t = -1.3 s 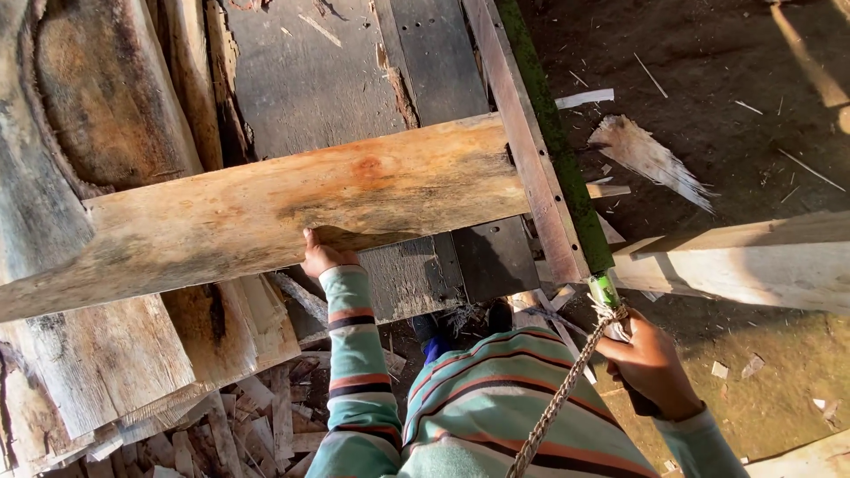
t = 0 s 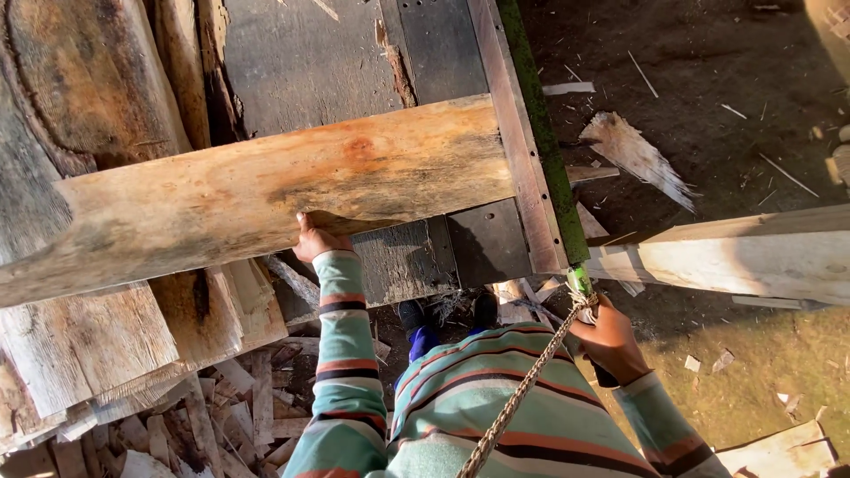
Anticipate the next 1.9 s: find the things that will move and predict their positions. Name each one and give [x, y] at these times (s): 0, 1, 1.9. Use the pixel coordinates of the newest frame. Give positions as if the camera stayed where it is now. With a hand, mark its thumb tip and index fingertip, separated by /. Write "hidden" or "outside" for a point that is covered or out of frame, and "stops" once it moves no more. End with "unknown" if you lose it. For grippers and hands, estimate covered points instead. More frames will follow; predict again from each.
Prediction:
long wood veneer sheet: [286, 190] [261, 198] [292, 186]
green cutter lever with long blade: [527, 139] [514, 112] [530, 97]
left hand: [295, 214]/[302, 217] [280, 214]/[289, 215] [255, 189]/[248, 181]
right hand: [569, 317]/[574, 301] [574, 324]/[572, 316] [583, 331]/[586, 325]

